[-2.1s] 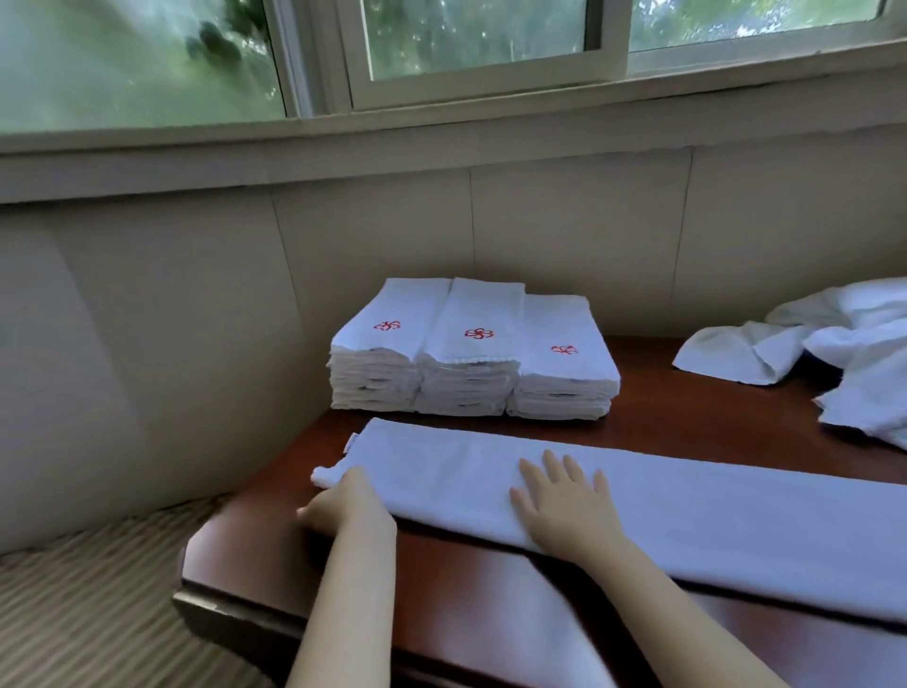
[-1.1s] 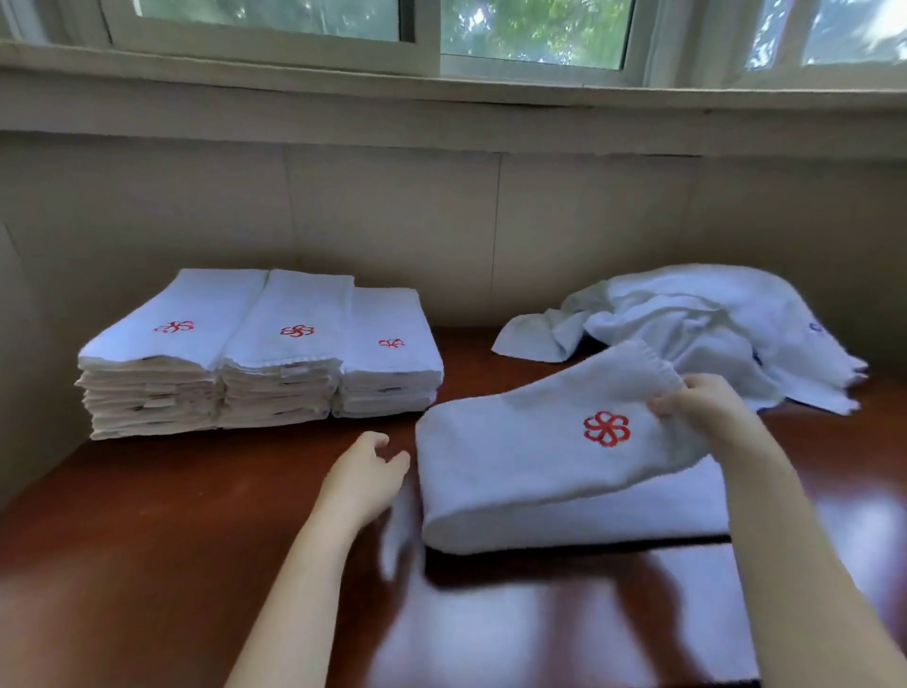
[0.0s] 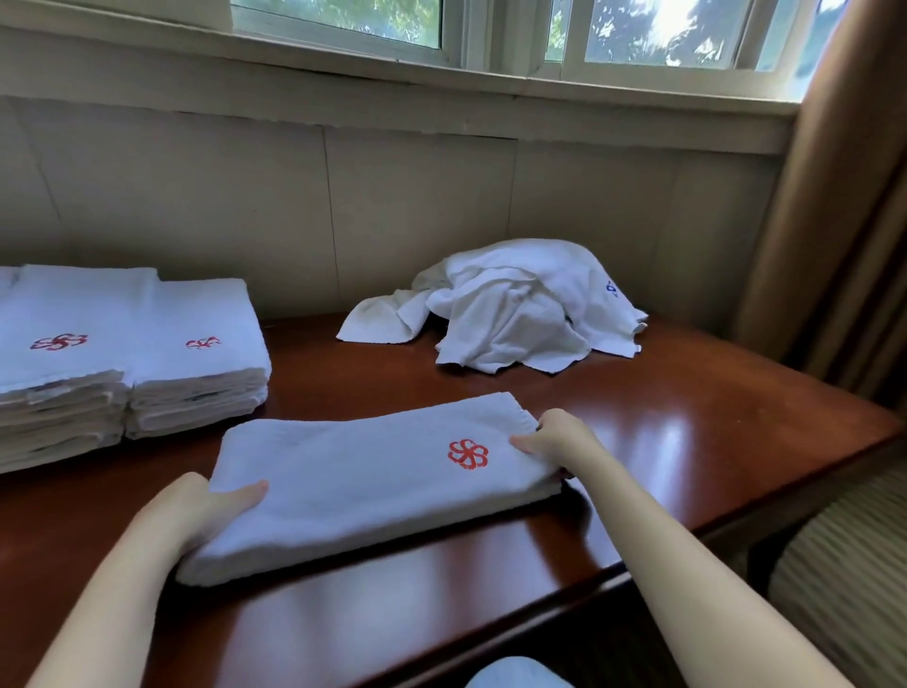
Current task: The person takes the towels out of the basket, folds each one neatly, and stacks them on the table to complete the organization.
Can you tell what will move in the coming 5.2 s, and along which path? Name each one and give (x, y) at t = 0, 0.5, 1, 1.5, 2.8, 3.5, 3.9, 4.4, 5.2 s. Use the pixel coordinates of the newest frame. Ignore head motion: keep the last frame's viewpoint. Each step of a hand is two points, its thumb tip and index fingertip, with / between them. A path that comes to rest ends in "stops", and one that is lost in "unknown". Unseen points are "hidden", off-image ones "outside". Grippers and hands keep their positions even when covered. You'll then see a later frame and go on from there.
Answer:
white towel with red flower logo: (376, 479) (370, 481) (363, 476) (367, 469) (292, 525) (216, 318) (209, 318) (215, 327) (212, 325)
left hand: (265, 483)/(216, 515) (224, 484)/(206, 520) (297, 456)/(268, 433) (248, 531)/(220, 448) (229, 469)/(217, 401) (161, 298)/(149, 294) (159, 314)/(156, 309) (195, 291)/(160, 286) (102, 296)/(82, 287)
right hand: (513, 439)/(537, 446) (518, 428)/(529, 424) (422, 443)/(414, 415) (426, 429)/(432, 407) (327, 465)/(309, 407) (245, 327)/(247, 341) (235, 334)/(242, 342) (241, 335)/(265, 326) (138, 281)/(151, 264)

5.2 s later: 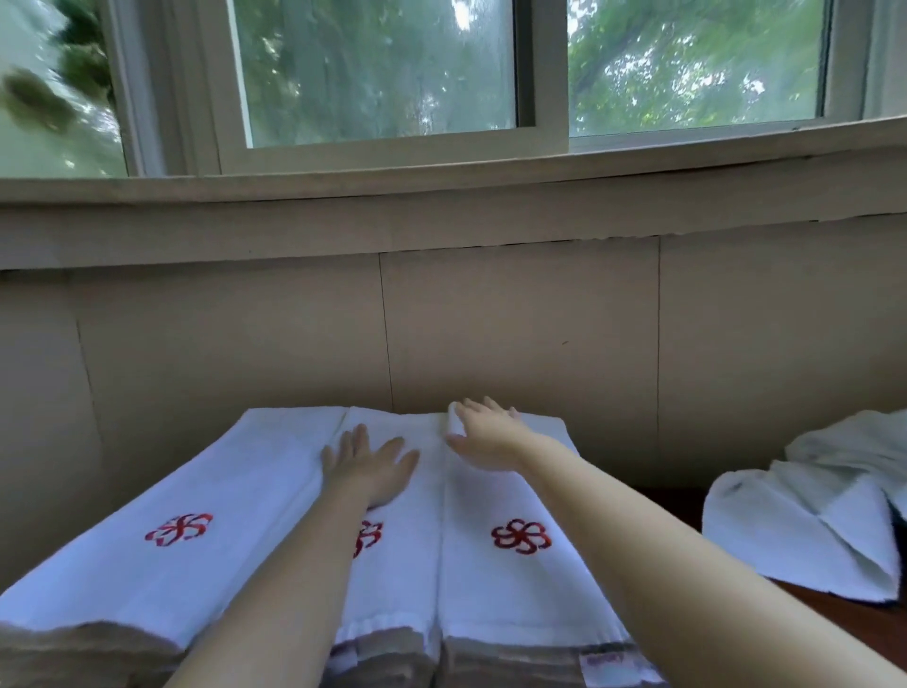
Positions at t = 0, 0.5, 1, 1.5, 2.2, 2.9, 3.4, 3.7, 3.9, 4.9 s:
left hand: (412, 450)/(395, 434) (402, 442)/(378, 432) (424, 527)/(420, 494) outside/(614, 638) outside outside outside unknown
right hand: (452, 437)/(463, 412) (453, 455)/(458, 438) (431, 548)/(432, 509) outside outside unknown

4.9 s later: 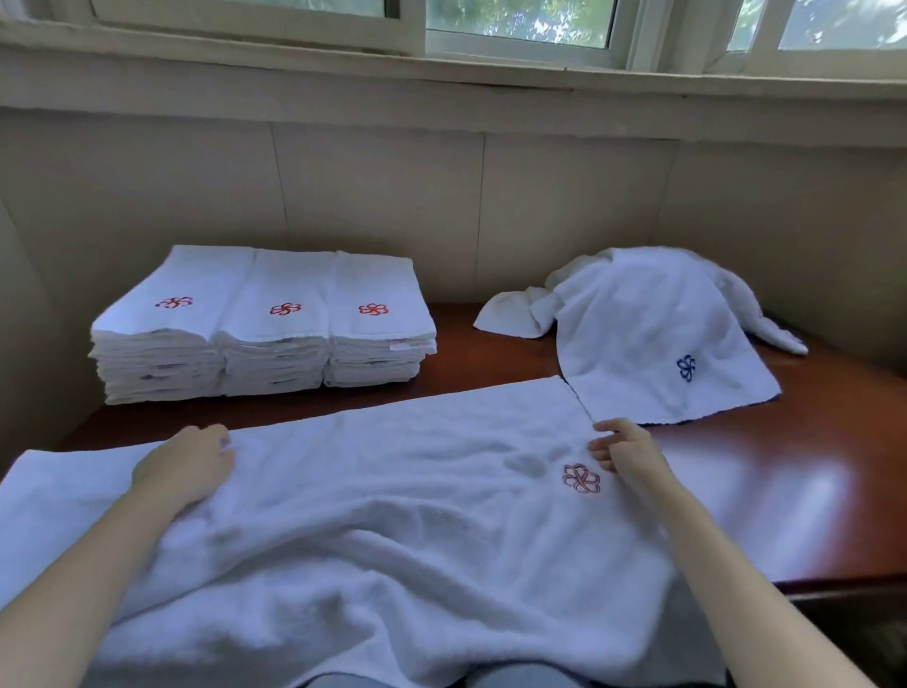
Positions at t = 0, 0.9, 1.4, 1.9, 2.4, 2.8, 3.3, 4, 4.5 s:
white towel with red flower logo: (368, 539) (391, 521) (408, 514) (375, 512) (341, 516) (350, 521) (373, 524) (382, 522) (395, 528)
left hand: (225, 444)/(225, 438) (180, 424)/(178, 425) (156, 492)/(157, 485) (162, 486)/(176, 461) (440, 437)/(434, 417) (436, 429)/(436, 408) (455, 428)/(444, 405) (466, 455)/(465, 453) (421, 440)/(410, 409)
right hand: (622, 455)/(593, 435) (547, 351)/(544, 350) (579, 450)/(595, 440) (526, 464)/(504, 429) (584, 423)/(584, 404) (579, 404)/(595, 407) (621, 419)/(640, 387) (638, 428)/(630, 416) (498, 430)/(512, 405)

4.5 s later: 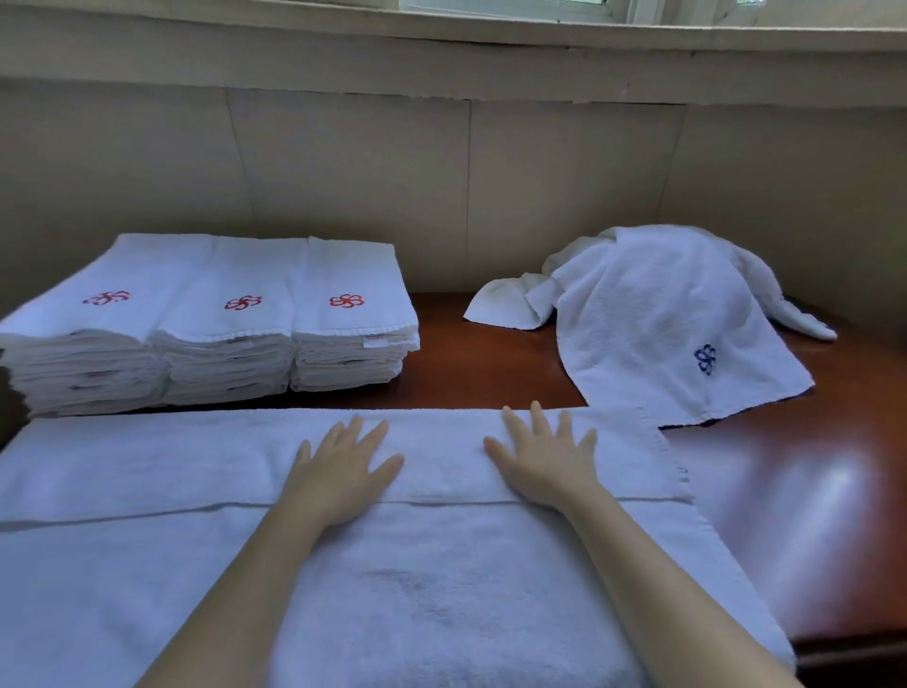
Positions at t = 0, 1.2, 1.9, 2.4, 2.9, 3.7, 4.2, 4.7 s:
white towel with red flower logo: (383, 539) (345, 529) (371, 527) (351, 454) (367, 455) (400, 490) (406, 490) (418, 489)
left hand: (397, 454)/(385, 417) (109, 450)/(124, 429) outside outside (311, 410)/(317, 402) (362, 417)/(365, 406) (266, 475)/(221, 449) (270, 455)/(260, 422)
right hand: (488, 439)/(505, 408) (315, 462)/(322, 451) (266, 600)/(227, 587) (347, 397)/(360, 398) (478, 419)/(473, 417) (705, 463)/(708, 438) (503, 463)/(504, 429) (310, 480)/(318, 440)

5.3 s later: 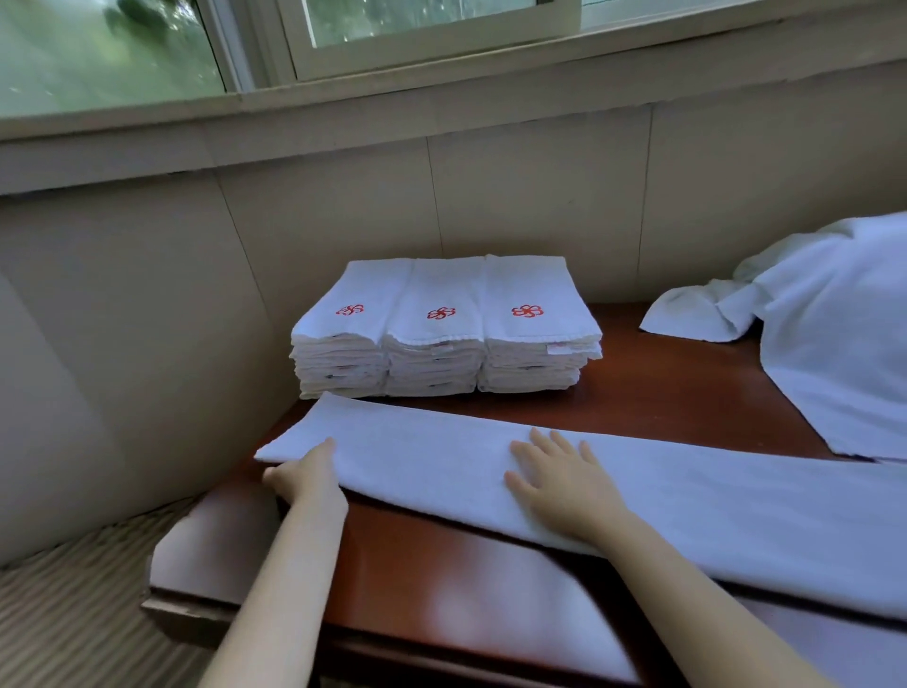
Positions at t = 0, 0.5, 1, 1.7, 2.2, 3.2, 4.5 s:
white towel with red flower logo: (624, 504) (735, 519) (803, 525) (766, 523) (786, 517) (657, 493) (677, 500)
left hand: (330, 440)/(292, 458) (614, 503)/(640, 464) (631, 465)/(594, 417) (620, 455)/(552, 452) (625, 486)/(610, 486) (558, 452)/(550, 463) (589, 538)/(579, 513)
right hand: (509, 468)/(509, 440) (696, 472)/(693, 472) outside (785, 503)/(776, 464) (874, 479)/(902, 425) (850, 452)/(888, 437) (633, 466)/(613, 432)

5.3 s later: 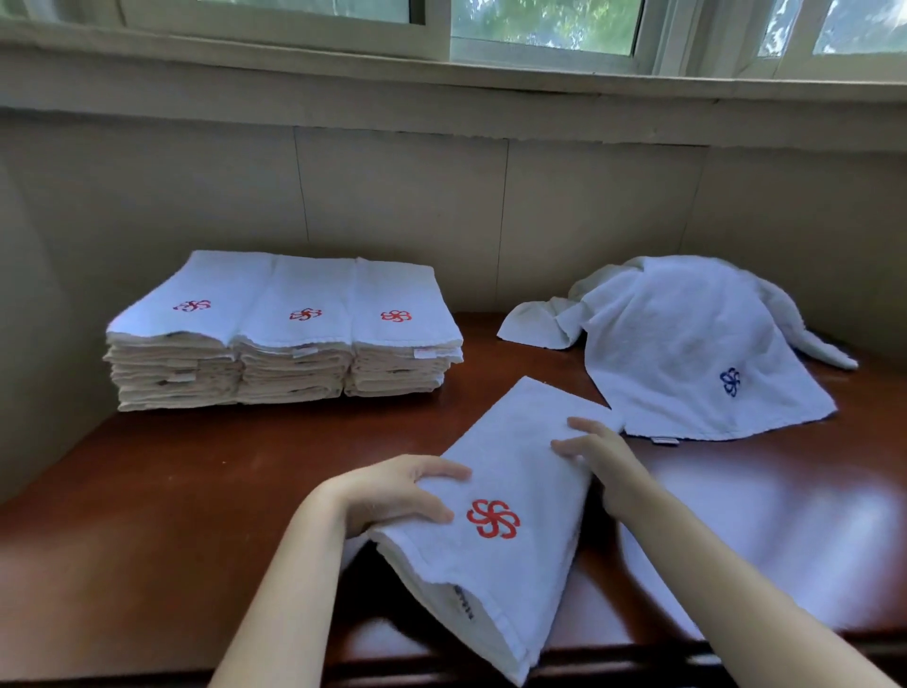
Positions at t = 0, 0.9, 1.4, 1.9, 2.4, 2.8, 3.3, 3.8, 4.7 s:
white towel with red flower logo: (503, 496) (244, 308) (259, 309) (253, 308) (236, 301) (216, 285) stops
white towel with blue flower logo: (694, 343) (694, 343) (694, 343) (694, 343) (694, 343) (694, 343) (681, 352) (669, 375) (497, 445)
left hand: (448, 522)/(474, 478) (145, 290)/(150, 299) (152, 307)/(142, 301) (140, 302)/(124, 306) (122, 312)/(111, 304) (243, 356)/(243, 327) (600, 431)/(604, 407) (601, 445)/(601, 450) (526, 557)/(511, 492)
right hand: (551, 445)/(561, 418) (246, 266)/(254, 273) (252, 253)/(246, 223) (254, 271)/(255, 273) (238, 326)/(229, 332) (342, 366)/(347, 375) (687, 430)/(692, 419) (660, 455)/(654, 454) (549, 512)/(517, 505)

